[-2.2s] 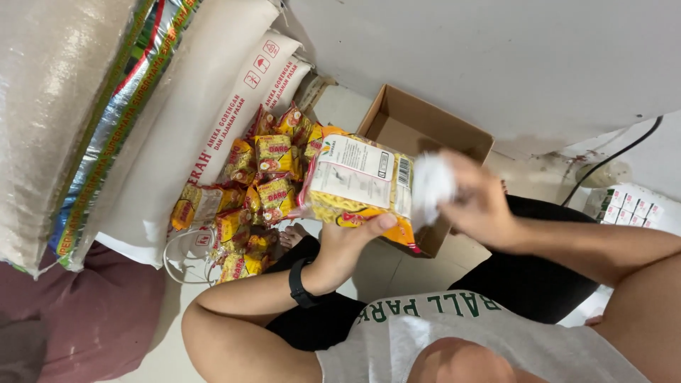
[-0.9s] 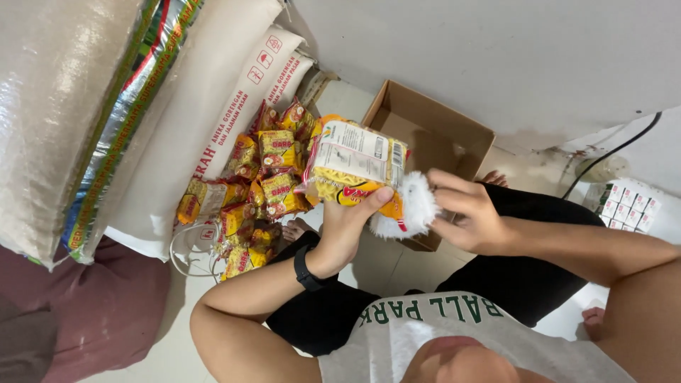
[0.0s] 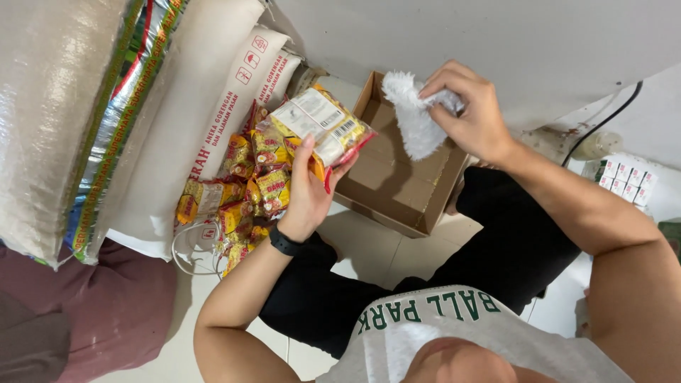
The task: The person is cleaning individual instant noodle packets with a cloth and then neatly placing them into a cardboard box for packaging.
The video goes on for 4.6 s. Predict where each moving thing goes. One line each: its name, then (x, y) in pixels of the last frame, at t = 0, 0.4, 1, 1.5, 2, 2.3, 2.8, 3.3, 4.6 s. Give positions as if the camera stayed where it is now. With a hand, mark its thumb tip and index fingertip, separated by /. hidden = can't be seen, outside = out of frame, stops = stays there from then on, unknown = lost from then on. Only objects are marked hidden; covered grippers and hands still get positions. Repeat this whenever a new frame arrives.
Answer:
yellow instant noodle packet: (321, 128) (329, 129) (365, 147) (367, 152) (370, 156) (368, 154) (360, 176) (362, 165) (370, 169)
fluffy white cloth: (416, 114) (392, 145) (378, 182) (377, 197) (374, 181) (375, 182) (385, 143) (376, 138) (381, 133)
left hand: (309, 139)/(327, 119) (313, 136)/(322, 125) (333, 107)/(351, 115) (349, 116)/(362, 121) (352, 111)/(378, 122) (352, 111)/(376, 123) (351, 115)/(373, 125) (344, 112)/(365, 121) (358, 119)/(379, 137)
right hand: (434, 104)/(421, 98) (408, 140)/(398, 133) (396, 196)/(386, 197) (391, 202)/(386, 204) (388, 189)/(381, 181) (390, 203)/(376, 196) (402, 161)/(386, 153) (386, 155)/(374, 148) (393, 147)/(383, 138)

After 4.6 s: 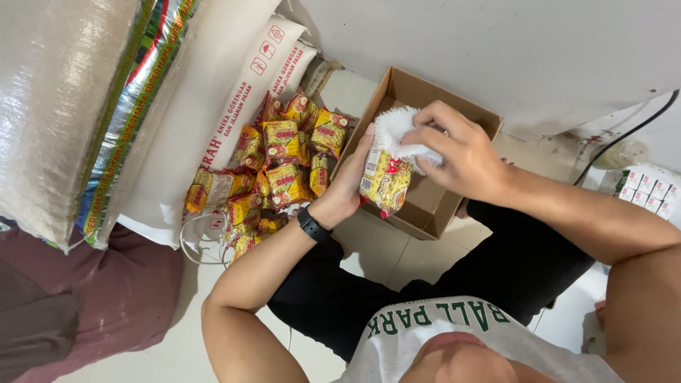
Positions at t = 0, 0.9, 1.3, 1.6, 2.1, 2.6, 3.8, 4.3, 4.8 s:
yellow instant noodle packet: (387, 170) (382, 168) (386, 175) (398, 182) (422, 264) (421, 293) (409, 272) (405, 276) (409, 286)
fluffy white cloth: (402, 134) (399, 128) (388, 139) (402, 211) (425, 262) (439, 285) (414, 273) (412, 274) (418, 271)
left hand: (379, 118)/(399, 137) (369, 125)/(388, 133) (371, 126)/(392, 131) (374, 141)/(390, 126) (396, 233)/(414, 222) (396, 261)/(408, 244) (396, 239)/(414, 239) (390, 242)/(406, 241) (393, 251)/(409, 251)
right hand: (414, 149)/(405, 139) (411, 147)/(404, 133) (402, 155)/(402, 145) (429, 250)/(402, 227) (438, 284)/(429, 270) (448, 300)/(436, 294) (427, 286)/(412, 283) (427, 288)/(407, 281) (428, 288)/(415, 279)

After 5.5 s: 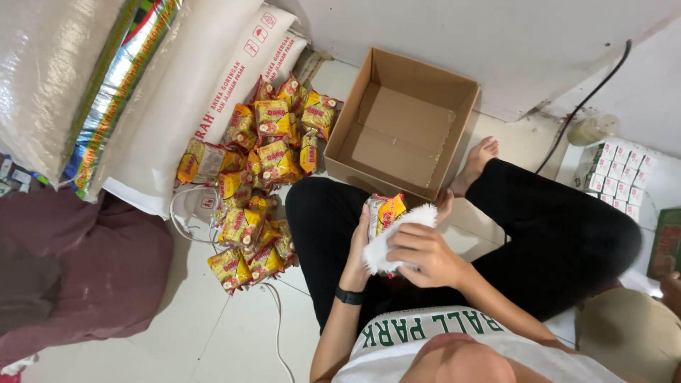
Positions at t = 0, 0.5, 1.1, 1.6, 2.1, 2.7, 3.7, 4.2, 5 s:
yellow instant noodle packet: (384, 226) (385, 228) (385, 251) (390, 241) (380, 239) (371, 247) (389, 218) (382, 192) (391, 192)
fluffy white cloth: (392, 239) (386, 247) (388, 240) (388, 258) (376, 253) (362, 240) (392, 204) (381, 209) (397, 179)
left hand: (369, 201)/(387, 208) (366, 205)/(389, 214) (370, 217)/(388, 221) (379, 217)/(401, 224) (364, 215)/(386, 218) (355, 224)/(379, 222) (375, 184)/(392, 188) (366, 180)/(381, 176) (372, 164)/(390, 171)
right hand: (391, 259)/(384, 261) (393, 259)/(383, 264) (400, 257)/(384, 250) (397, 281)/(384, 277) (386, 268)/(369, 263) (376, 249)/(361, 245) (402, 216)/(396, 201) (391, 223)/(380, 219) (409, 192)/(398, 182)

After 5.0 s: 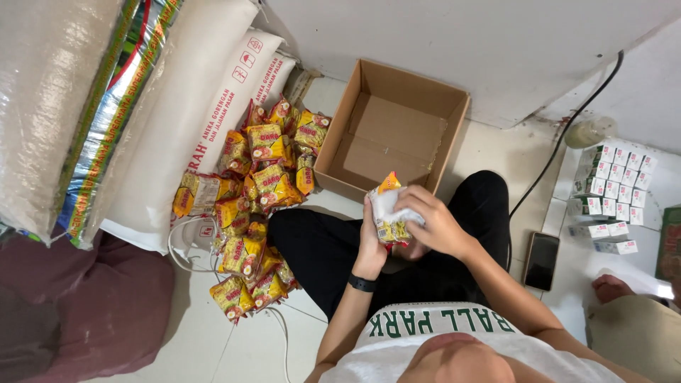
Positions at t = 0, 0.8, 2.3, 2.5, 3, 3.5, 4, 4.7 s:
yellow instant noodle packet: (388, 216) (373, 228) (371, 217) (373, 195) (368, 200) (368, 200) (374, 213) (373, 166)
fluffy white cloth: (393, 205) (369, 218) (358, 184) (362, 207) (358, 211) (363, 207) (366, 195) (399, 162)
left hand: (367, 190)/(386, 193) (356, 207)/(375, 206) (357, 192)/(375, 195) (365, 184)/(381, 188) (355, 182)/(374, 187) (348, 179)/(370, 181) (351, 192)/(371, 191) (348, 125)/(368, 119)
right hand: (407, 218)/(394, 209) (383, 229)/(373, 220) (368, 194)/(363, 189) (359, 221)/(360, 217) (363, 223)/(361, 214) (375, 224)/(360, 209) (382, 210)/(368, 201) (397, 175)/(394, 163)

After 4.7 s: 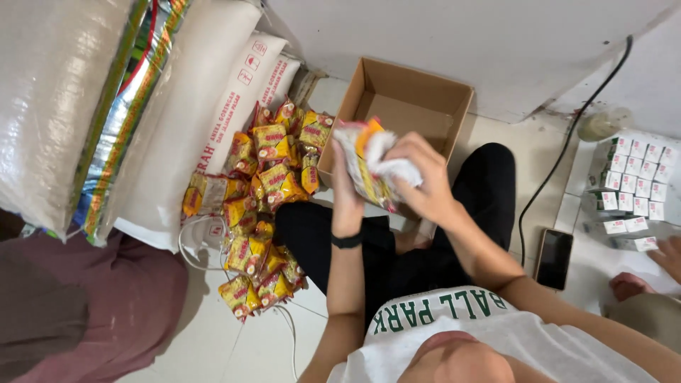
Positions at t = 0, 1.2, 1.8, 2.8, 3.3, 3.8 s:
yellow instant noodle packet: (364, 165) (378, 191) (368, 179) (371, 181) (387, 185) (385, 184)
fluffy white cloth: (387, 160) (391, 178) (394, 192) (383, 195) (409, 174) (409, 181)
left hand: (335, 125)/(359, 119) (346, 160)/(369, 147) (338, 152)/(351, 149) (342, 163)/(364, 152) (362, 151)/(378, 149) (357, 152)/(374, 148)
right hand: (386, 172)/(382, 161) (400, 191)/(387, 178) (400, 207)/(391, 197) (397, 211)/(385, 204) (415, 178)/(406, 178) (409, 189)/(407, 190)

